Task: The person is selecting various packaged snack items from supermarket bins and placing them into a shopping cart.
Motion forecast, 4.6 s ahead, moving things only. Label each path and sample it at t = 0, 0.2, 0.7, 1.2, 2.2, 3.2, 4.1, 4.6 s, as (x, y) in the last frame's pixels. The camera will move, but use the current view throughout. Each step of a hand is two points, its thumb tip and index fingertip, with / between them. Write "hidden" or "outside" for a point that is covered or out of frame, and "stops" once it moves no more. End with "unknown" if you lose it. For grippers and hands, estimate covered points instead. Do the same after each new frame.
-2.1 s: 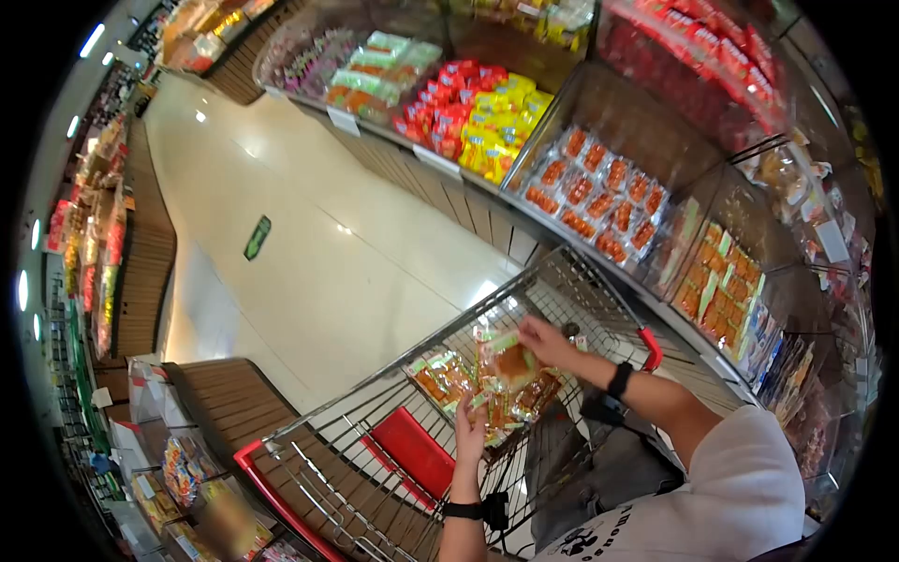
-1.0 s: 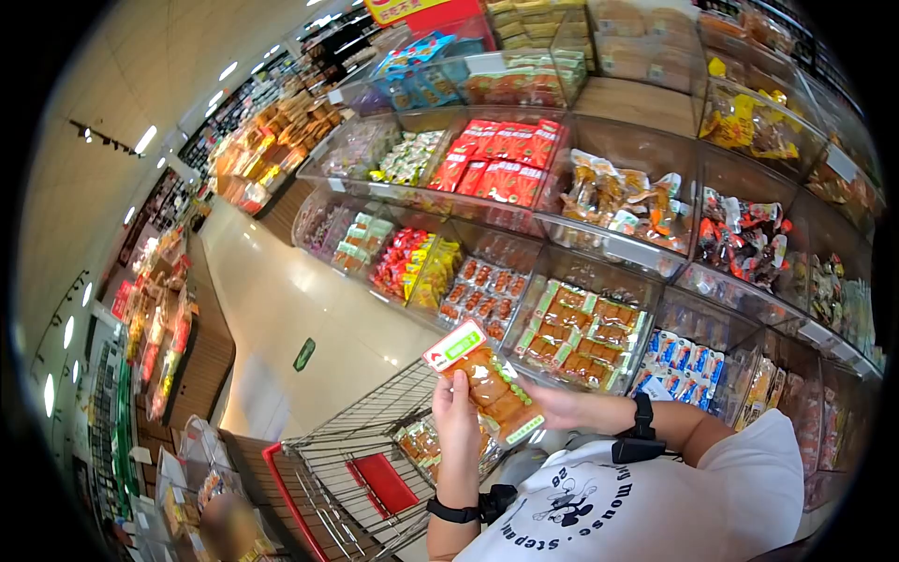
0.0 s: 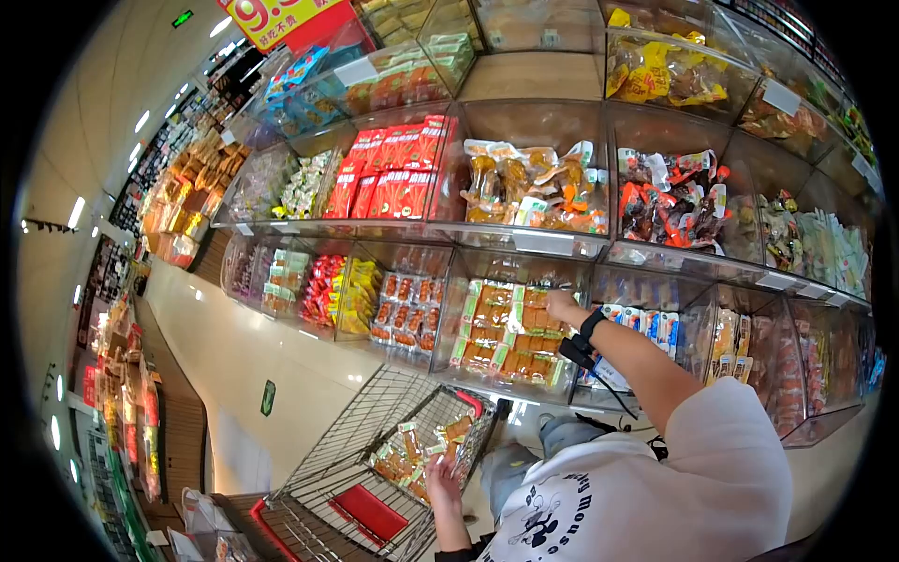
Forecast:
dried tofu packet with green label: (457, 429) (457, 429) (457, 429) (457, 429) (453, 429) (334, 495) (389, 456) (459, 365)
left hand: (435, 464)/(436, 455) (426, 491)/(426, 482) (416, 487)/(418, 481) (402, 497)/(405, 496) (408, 499)/(410, 498) (316, 486)/(308, 479) (349, 422)/(359, 434) (413, 409)/(422, 395)
right hand: (550, 303)/(550, 305) (555, 305)/(556, 303) (535, 327)/(527, 319) (434, 408)/(433, 402) (442, 434)/(438, 427) (356, 488)/(343, 467) (430, 465)/(421, 433) (487, 376)/(488, 363)

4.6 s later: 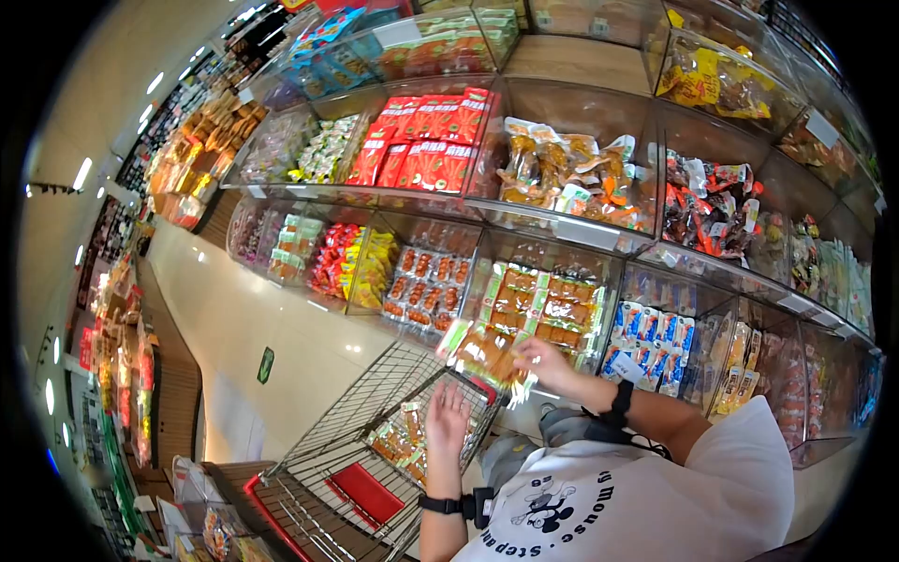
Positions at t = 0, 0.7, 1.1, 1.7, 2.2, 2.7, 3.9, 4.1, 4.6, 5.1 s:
dried tofu packet with green label: (485, 353) (504, 327) (502, 326) (504, 320) (507, 321) (507, 321) hidden hidden hidden hidden
dried tofu packet with green label: (413, 423) (413, 423) (413, 423) (413, 423) (413, 423) (413, 423) hidden hidden (408, 422) (376, 435)
left hand: (433, 396)/(442, 381) (423, 457)/(430, 447) (423, 460)/(429, 452) (423, 465)/(430, 458) stops
right hand: (513, 366)/(515, 353) (526, 344)/(503, 330) (511, 347)/(499, 325) (505, 334)/(491, 326) (572, 307)/(571, 297) (561, 325)/(557, 323) unknown

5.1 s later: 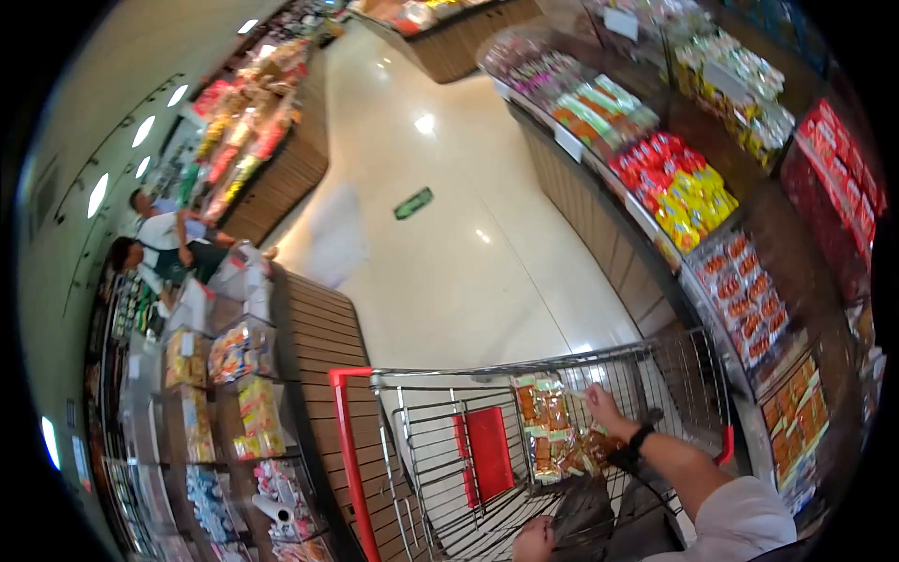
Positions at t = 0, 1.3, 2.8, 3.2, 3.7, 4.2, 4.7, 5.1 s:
dried tofu packet with green label: (575, 409) hidden (787, 455) stops
dried tofu packet with green label: hidden hidden hidden (616, 450) (616, 450) (611, 449) (626, 468) (757, 560)

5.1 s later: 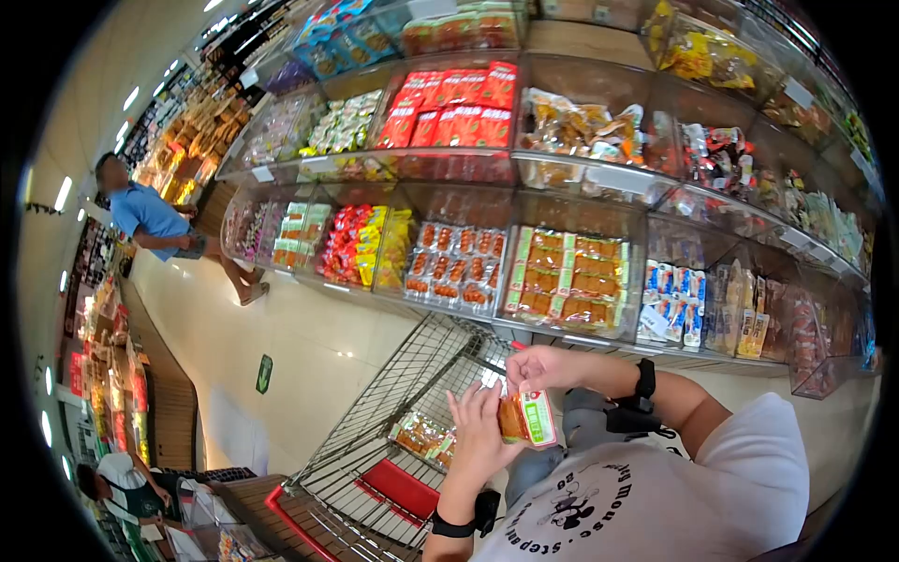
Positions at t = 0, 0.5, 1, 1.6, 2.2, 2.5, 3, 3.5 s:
dried tofu packet with green label: (525, 417) (603, 384) (574, 356) (578, 302) (538, 305) (534, 301) (538, 308) (538, 308)
left hand: (532, 439)/(496, 385) (601, 394)/(626, 357) (576, 335)/(604, 352) (551, 343)/(551, 336) (548, 315)/(537, 300) (547, 312)/(539, 304) (458, 427)/(450, 420) (426, 416)/(420, 413)
right hand: (518, 393)/(521, 388) (638, 352)/(627, 354) (633, 318)/(610, 311) (583, 287)/(586, 287) (561, 326)/(550, 317) (554, 318)/(553, 315) (484, 401)/(478, 395) (481, 403)/(483, 399)

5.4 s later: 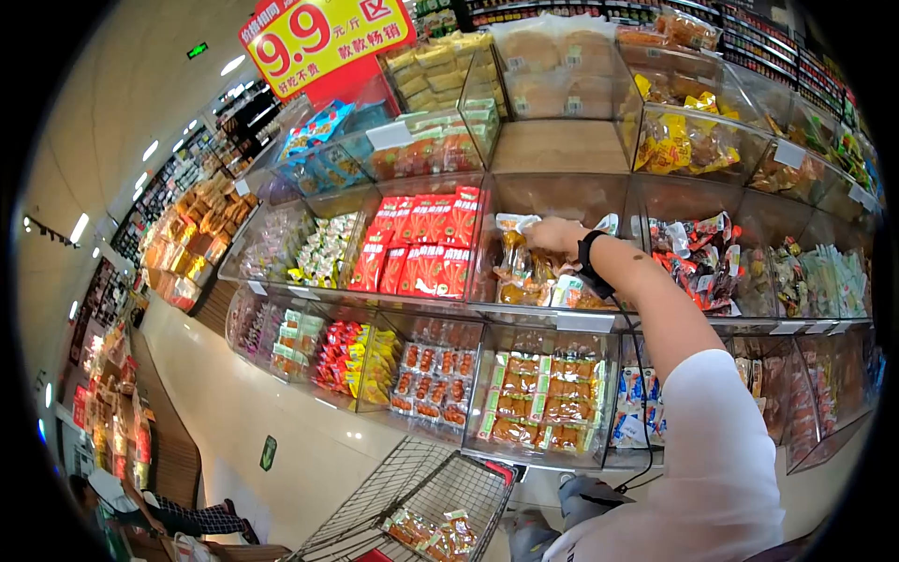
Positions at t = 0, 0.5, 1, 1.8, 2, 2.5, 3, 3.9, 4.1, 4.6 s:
dried tofu packet with green label: hidden hidden hidden outside outside outside outside (457, 541) (534, 424) (559, 436)

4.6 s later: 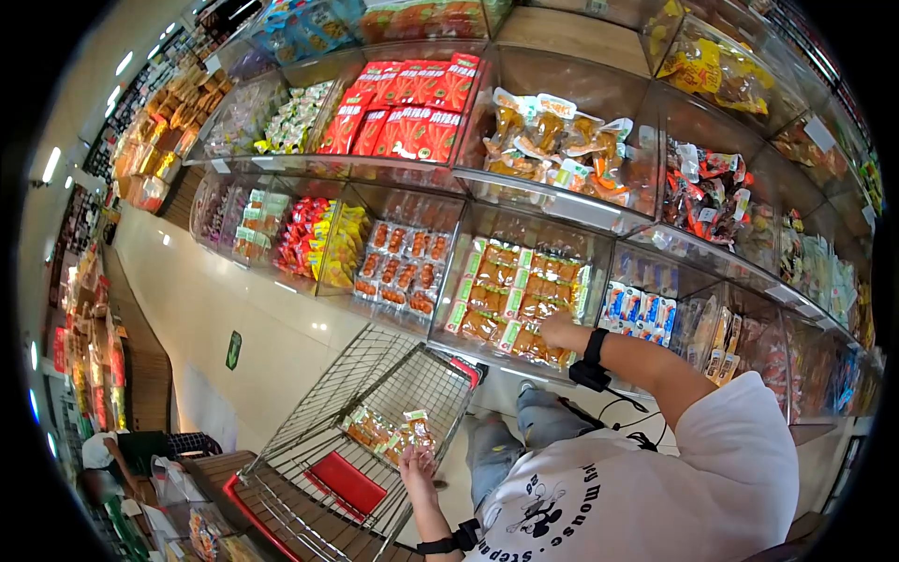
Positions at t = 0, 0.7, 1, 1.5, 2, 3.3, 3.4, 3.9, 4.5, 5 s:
dried tofu packet with green label: (534, 340) (483, 349) hidden hidden hidden hidden hidden hidden hidden hidden
dried tofu packet with green label: hidden (367, 425) (367, 425) (366, 427) (329, 420) (565, 476) (563, 466) (520, 291) (550, 269) (553, 276)
left hand: (414, 453)/(410, 446) (365, 515)/(362, 511) (375, 521)/(372, 513) (370, 518)/(369, 508) (334, 469)/(327, 456) (529, 493)/(540, 485) (527, 477)/(538, 469) (463, 342)/(461, 328) (420, 426)/(423, 419) (427, 490)/(426, 481)
right hand: (553, 339)/(552, 335) (381, 440)/(382, 431) (366, 436)/(370, 420) (373, 430)/(373, 419) (327, 433)/(325, 421) (594, 491)/(568, 478) (592, 481)/(567, 470) (542, 300)/(541, 295) (521, 257)/(536, 250) (506, 274)/(510, 260)

